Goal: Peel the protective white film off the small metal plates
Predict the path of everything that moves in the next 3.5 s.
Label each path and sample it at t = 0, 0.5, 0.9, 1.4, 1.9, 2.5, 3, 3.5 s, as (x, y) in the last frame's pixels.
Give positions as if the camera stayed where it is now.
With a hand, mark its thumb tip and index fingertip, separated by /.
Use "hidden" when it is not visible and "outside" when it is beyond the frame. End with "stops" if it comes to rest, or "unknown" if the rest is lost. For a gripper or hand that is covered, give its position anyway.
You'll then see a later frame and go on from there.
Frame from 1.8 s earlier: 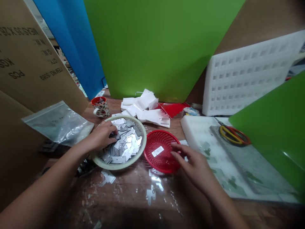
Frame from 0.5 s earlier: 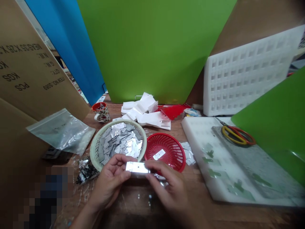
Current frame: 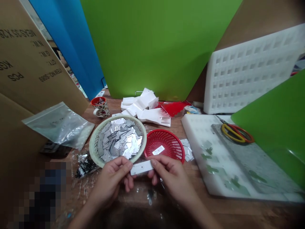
small metal plate: (142, 168) (157, 153) (159, 150) (158, 150) (158, 150) (158, 150) (158, 150) hidden
small metal plate: hidden hidden hidden hidden (124, 149) (132, 155) (137, 160) (138, 159)
left hand: (134, 162)/(131, 172) (121, 149)/(121, 150) (124, 150)/(120, 149) (122, 147)/(120, 149) (120, 142)/(117, 147) (128, 148)/(122, 157) (130, 162)/(128, 158) (131, 160)/(128, 157)
right hand: (150, 160)/(145, 160) (163, 146)/(161, 148) (166, 145)/(161, 145) (168, 147)/(162, 141) (151, 154)/(145, 151) (137, 161)/(139, 159) (152, 164)/(148, 161) (153, 162)/(150, 156)

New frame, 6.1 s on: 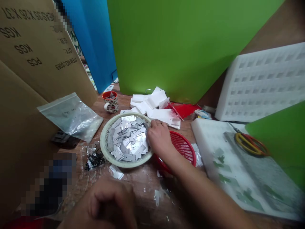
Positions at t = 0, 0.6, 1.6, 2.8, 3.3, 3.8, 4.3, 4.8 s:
small metal plate: hidden (149, 150) (169, 154) (169, 154) (169, 154) hidden hidden hidden
small metal plate: hidden hidden hidden hidden hidden (156, 154) (169, 171) (164, 186)
small metal plate: hidden hidden hidden hidden hidden (155, 164) (172, 188) (162, 204)
left hand: (122, 228)/(128, 225) (144, 150)/(142, 144) (118, 135)/(118, 134) (121, 139)/(121, 134) (127, 124)/(122, 123) (151, 142)/(145, 146) (171, 176)/(163, 158) (166, 189)/(160, 178)
right hand: (150, 131)/(149, 133) (162, 147)/(160, 151) (179, 148)/(177, 144) (175, 152)/(172, 147) (174, 154)/(171, 150) (158, 156)/(157, 151) (178, 175)/(173, 175) (169, 186)/(171, 196)

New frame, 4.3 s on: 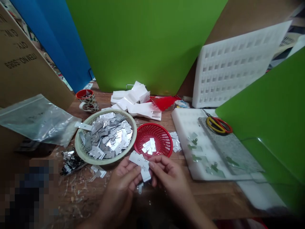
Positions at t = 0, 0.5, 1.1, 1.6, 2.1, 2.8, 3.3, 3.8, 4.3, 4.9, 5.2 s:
small metal plate: (139, 160) (136, 174) (134, 189) (128, 174) (118, 180) (123, 185) (148, 148) (150, 150) (150, 150) hidden hidden
small metal plate: (145, 174) (136, 190) (114, 197) (117, 195) (122, 196) (122, 198) (125, 187) (126, 187) (124, 180) (146, 146) hidden
left hand: (143, 164)/(139, 149) (140, 177)/(136, 168) (114, 185)/(112, 177) (117, 182)/(116, 174) (122, 182)/(121, 175) (120, 182)/(123, 173) (119, 179)/(123, 168) (122, 185)/(127, 179) (119, 176)/(119, 170) (96, 151)/(105, 151) (93, 154)/(102, 154)
right hand: (149, 162)/(147, 163) (143, 173)/(148, 182) (134, 175)/(136, 182) (131, 178)/(134, 186) (124, 185)/(129, 190) (140, 187)/(129, 181) (152, 156)/(147, 151) (127, 186)/(125, 183) (129, 174)/(129, 169) (160, 144)/(160, 137) (163, 150)/(161, 143)

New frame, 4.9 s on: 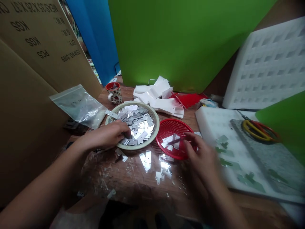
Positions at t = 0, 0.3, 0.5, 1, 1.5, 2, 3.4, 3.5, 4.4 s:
left hand: (123, 136)/(130, 137) (121, 138)/(127, 140) (121, 137)/(125, 140) (119, 138)/(125, 140) (118, 138)/(121, 142) (118, 133)/(123, 140) (151, 158)/(154, 156) (151, 159)/(155, 155) (157, 165)/(152, 151)
right hand: (186, 140)/(184, 133) (190, 146)/(188, 138) (197, 152)/(194, 144) (193, 157)/(190, 151) (188, 160)/(185, 154) (184, 161)/(180, 155) (158, 185)/(150, 191) (162, 183)/(156, 188) (176, 178)/(173, 175)

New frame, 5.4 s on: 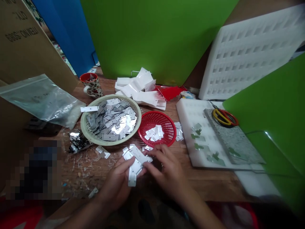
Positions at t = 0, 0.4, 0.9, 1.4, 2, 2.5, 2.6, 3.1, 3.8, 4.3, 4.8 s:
handful of metal plates: (135, 165) (135, 165) (135, 164) (135, 164) (136, 165) (137, 164) (137, 164) (137, 163) (137, 159) stops
small metal plate: (140, 155) (142, 154) (148, 157) (148, 158) (150, 150) (148, 153) (148, 153) hidden hidden hidden hidden
left hand: (136, 156)/(137, 146) (138, 159)/(138, 147) (138, 158)/(137, 145) (138, 158)/(135, 145) (133, 155)/(138, 148) (134, 154)/(141, 149) (134, 154)/(142, 149) (127, 147)/(143, 143) (129, 149)/(142, 142) (132, 152)/(143, 145) (135, 155)/(138, 144)
right hand: (149, 161)/(146, 152) (151, 158)/(149, 158) (159, 162)/(154, 158) (159, 159)/(154, 153) (157, 154)/(157, 151) (156, 156)/(154, 153) (156, 156)/(154, 154) (150, 169)/(148, 163) (149, 173)/(142, 172) (152, 173)/(145, 167) (152, 172)/(143, 167)

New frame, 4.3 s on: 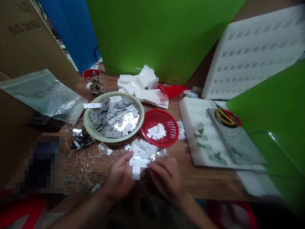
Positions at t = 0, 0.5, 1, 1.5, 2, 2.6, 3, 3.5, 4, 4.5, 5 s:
handful of metal plates: (140, 156) (139, 156) (136, 157) (137, 157) (137, 156) (137, 156) (138, 156) (136, 160) (120, 159) (135, 155) (135, 153)
small metal plate: (140, 163) (140, 164) (169, 142) (169, 144) (169, 145) (169, 135) (158, 126) (158, 126) hidden hidden hidden
small metal plate: hidden hidden hidden hidden hidden hidden hidden hidden hidden (132, 166) (154, 147)
left hand: (135, 149)/(146, 143) (137, 152)/(141, 141) (130, 151)/(136, 140) (127, 151)/(136, 143) (127, 151)/(136, 143) (128, 149)/(137, 138) (125, 146)/(138, 138) (126, 147)/(139, 139) (105, 152)/(116, 141) (122, 146)/(137, 138) (119, 147)/(133, 138)
right hand: (155, 170)/(148, 164) (155, 169)/(146, 165) (182, 150)/(179, 145) (178, 144)/(177, 141) (180, 145)/(179, 147) (178, 135)/(176, 136) (152, 156)/(150, 152) (146, 158)/(145, 158) (151, 153)/(147, 151) (135, 183)/(128, 180) (163, 147)/(160, 139)

